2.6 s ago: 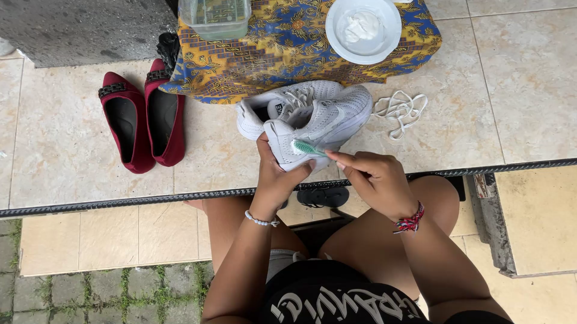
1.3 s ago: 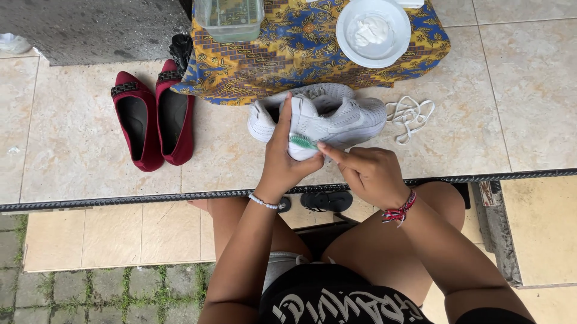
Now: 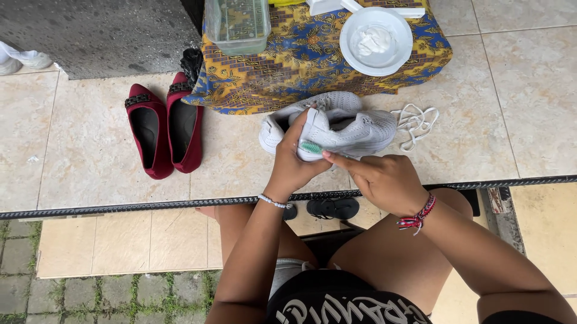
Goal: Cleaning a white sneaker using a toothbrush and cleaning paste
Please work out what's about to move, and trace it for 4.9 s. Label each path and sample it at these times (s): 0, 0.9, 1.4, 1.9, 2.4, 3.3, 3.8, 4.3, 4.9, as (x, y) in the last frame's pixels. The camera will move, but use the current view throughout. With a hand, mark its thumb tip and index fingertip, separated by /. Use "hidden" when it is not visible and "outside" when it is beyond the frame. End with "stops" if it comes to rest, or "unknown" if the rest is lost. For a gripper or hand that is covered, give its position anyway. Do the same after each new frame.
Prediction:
white sneaker without laces: (345, 134) (350, 135) (351, 137) (357, 136) (359, 137) (361, 140) (367, 141) (366, 137) (357, 123)
green toothbrush: (326, 153) (338, 153) (336, 150) (317, 145) (326, 140) (334, 157) (340, 152) (337, 149) (329, 162)
left hand: (333, 156)/(315, 104) (334, 160)/(315, 112) (335, 164)/(318, 117) (331, 168)/(319, 125) (333, 169)/(317, 132) (336, 169)/(321, 137) (343, 174)/(333, 141) (339, 169)/(324, 134) (336, 162)/(314, 140)
right hand: (357, 165)/(327, 156) (365, 167)/(338, 153) (361, 166)/(336, 149) (337, 168)/(321, 147) (343, 164)/(330, 142) (346, 178)/(335, 158) (353, 174)/(342, 151) (349, 168)/(338, 145) (350, 182)/(336, 159)

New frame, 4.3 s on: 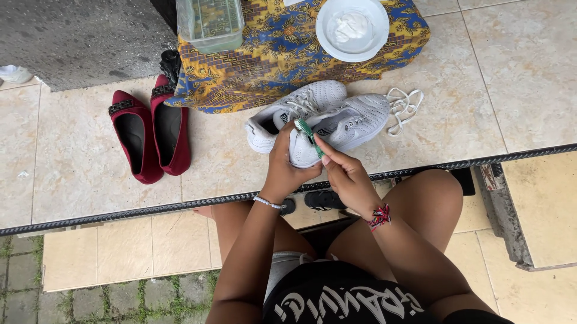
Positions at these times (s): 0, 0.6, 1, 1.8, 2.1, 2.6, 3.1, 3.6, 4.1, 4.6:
white sneaker without laces: (342, 127) (333, 113) (330, 110) (328, 117) stops
green toothbrush: (315, 141) (308, 155) (296, 143) (308, 165) (296, 152) (294, 150) (296, 154) (299, 166) (290, 172) (287, 149)
left hand: (319, 161)/(300, 128) (316, 154)/(292, 135) (312, 151)/(286, 119) (310, 158)/(289, 127) stops
right hand: (328, 159)/(316, 138) (331, 173)/(315, 151) (311, 163)/(295, 142) (332, 175)/(310, 164) (318, 167)/(298, 153) (316, 165)/(295, 149) (321, 170)/(297, 157) (326, 179)/(300, 166) (314, 192)/(290, 173) (310, 169)/(288, 149)

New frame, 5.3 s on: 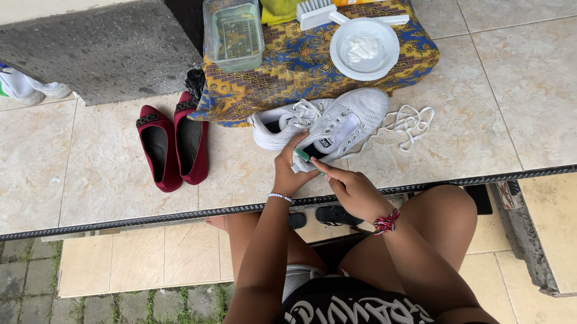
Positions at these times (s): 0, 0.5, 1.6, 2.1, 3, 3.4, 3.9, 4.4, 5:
white sneaker without laces: (343, 126) (343, 125) (341, 124) (342, 125) (334, 121) (325, 123) (325, 123) (327, 123) (318, 124)
green toothbrush: (313, 162) (309, 159) (310, 159) (310, 155) (312, 152) (316, 151) (318, 156) (327, 143) (318, 140)
left hand: (323, 166)/(306, 137) (324, 165)/(305, 135) (323, 163)/(305, 134) (323, 163)/(304, 134) (319, 154)/(296, 133) (307, 151)/(283, 129) (324, 169)/(289, 131) (324, 166)/(289, 130) (316, 165)/(279, 129)
right hand: (333, 180)/(313, 164) (328, 176)/(308, 161) (328, 176)/(312, 159) (330, 174)/(310, 156) (334, 174)/(313, 152) (335, 172)/(316, 153) (343, 165)/(319, 154) (349, 159)/(329, 144) (341, 152)/(319, 139)

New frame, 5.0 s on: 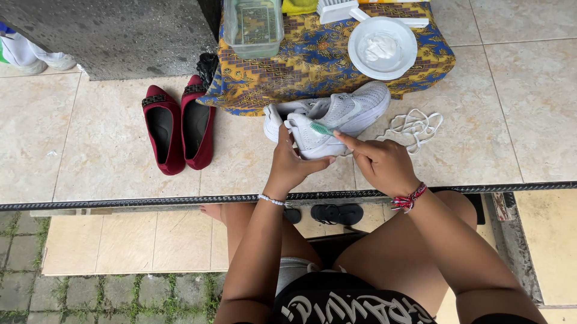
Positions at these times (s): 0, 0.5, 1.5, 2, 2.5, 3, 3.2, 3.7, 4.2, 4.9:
white sneaker without laces: (338, 118) (338, 118) (353, 118) (350, 120) (348, 120) (356, 124) (355, 125) (354, 125) stops
green toothbrush: (336, 134) (348, 122) (350, 134) (369, 125) (370, 126) (343, 147) (357, 135) (338, 147) (337, 139) (332, 163)
left hand: (332, 159)/(297, 120) (339, 147)/(293, 111) (326, 95)/(323, 110) (321, 91)/(318, 110) (315, 96)/(314, 114) (323, 102)/(319, 122) (319, 103)/(318, 123) (316, 104)/(314, 123) (309, 107)/(307, 125) (310, 112)/(305, 129)
right hand: (359, 148)/(338, 133) (366, 143)/(348, 125) (366, 151)/(351, 135) (381, 145)/(368, 126) (383, 148)/(369, 128) (365, 162)/(345, 145) (375, 154)/(356, 135) (358, 164)/(340, 146) (356, 155)/(338, 138) (355, 177)/(333, 164)

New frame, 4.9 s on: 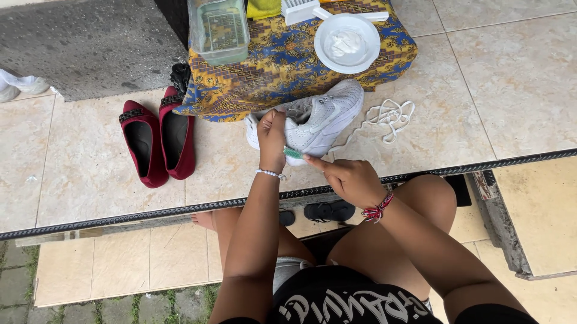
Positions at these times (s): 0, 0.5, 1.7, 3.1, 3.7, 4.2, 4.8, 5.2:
white sneaker without laces: (322, 121) (318, 120) (314, 120) (306, 125) (313, 119) stops
green toothbrush: (307, 157) (317, 141) (306, 143) (281, 101) (296, 148) (308, 143) (328, 121) (335, 114)
left hand: (283, 111)/(279, 127) (277, 114)/(274, 129) (267, 118)/(273, 129) (258, 111)/(270, 129) (266, 116)/(273, 129) (268, 118)/(272, 127) stops
right hand: (331, 169)/(307, 158) (337, 154)/(318, 141) (328, 155)/(306, 143) (302, 109)/(286, 100) (318, 157)/(296, 147) (330, 152)/(310, 143) (342, 136)/(328, 122) (348, 129)/(335, 114)

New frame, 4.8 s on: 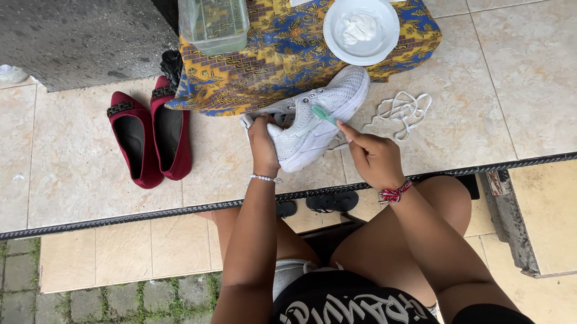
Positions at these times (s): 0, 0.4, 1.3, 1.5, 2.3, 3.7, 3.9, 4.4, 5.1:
white sneaker without laces: (318, 118) (318, 118) (329, 124) (330, 125) (329, 126) (319, 117) stops
green toothbrush: (338, 123) (346, 115) (352, 117) (324, 155) (316, 164) (328, 130) (350, 112) (344, 115) (309, 152)
left hand: (267, 115)/(275, 124) (270, 119)/(277, 130) (286, 130)/(287, 143) (284, 133)/(286, 145) (283, 132)/(286, 145) (264, 123)/(271, 131) stops
right hand: (354, 140)/(338, 124) (361, 133)/(346, 116) (368, 133)/(353, 118) (349, 168)/(328, 153) (341, 178)/(318, 162) (348, 153)/(329, 133) (364, 133)/(345, 110) (361, 136)/(343, 114) (329, 169)/(309, 152)

